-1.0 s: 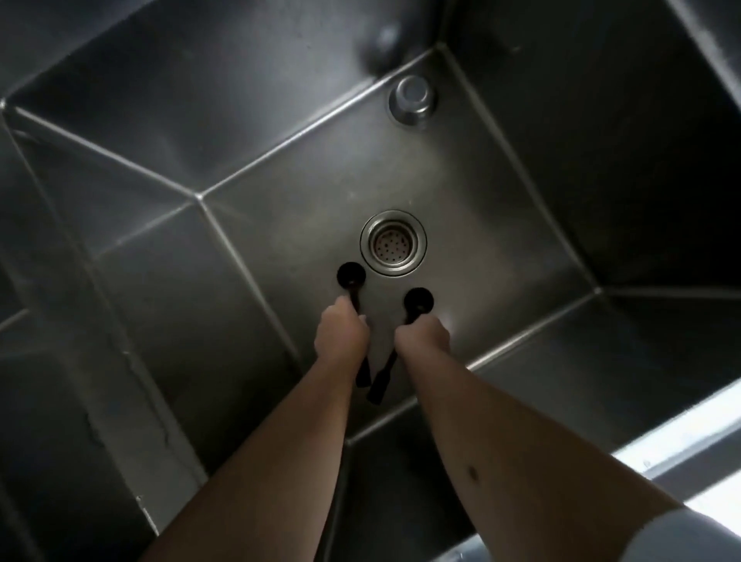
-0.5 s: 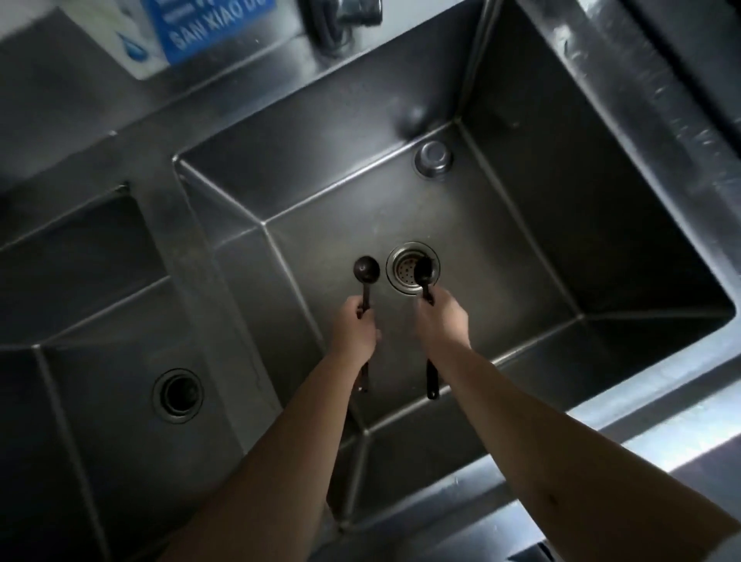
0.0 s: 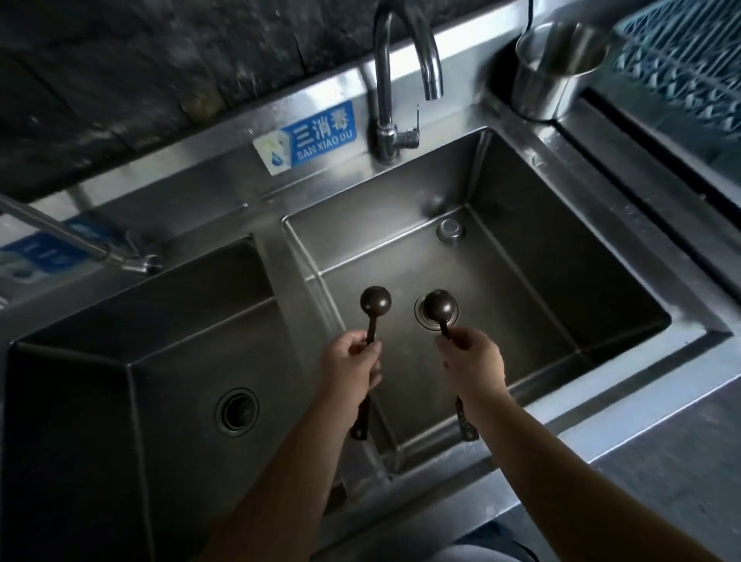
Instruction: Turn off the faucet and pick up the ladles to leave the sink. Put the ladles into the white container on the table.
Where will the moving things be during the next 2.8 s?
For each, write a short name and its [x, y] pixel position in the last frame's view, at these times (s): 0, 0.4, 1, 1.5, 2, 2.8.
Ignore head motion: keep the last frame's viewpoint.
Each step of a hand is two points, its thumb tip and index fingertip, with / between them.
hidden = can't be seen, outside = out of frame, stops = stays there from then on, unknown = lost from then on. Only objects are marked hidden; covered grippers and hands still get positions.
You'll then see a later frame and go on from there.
small dark long-handled ladle: [368, 359] [354, 492] outside hidden hidden hidden
small dark long-handled ladle: [453, 364] [453, 523] outside hidden hidden hidden
left hand: [377, 347]/[375, 340] [364, 465]/[377, 471] outside unknown
right hand: [440, 338]/[436, 339] [463, 476]/[443, 491] outside unknown

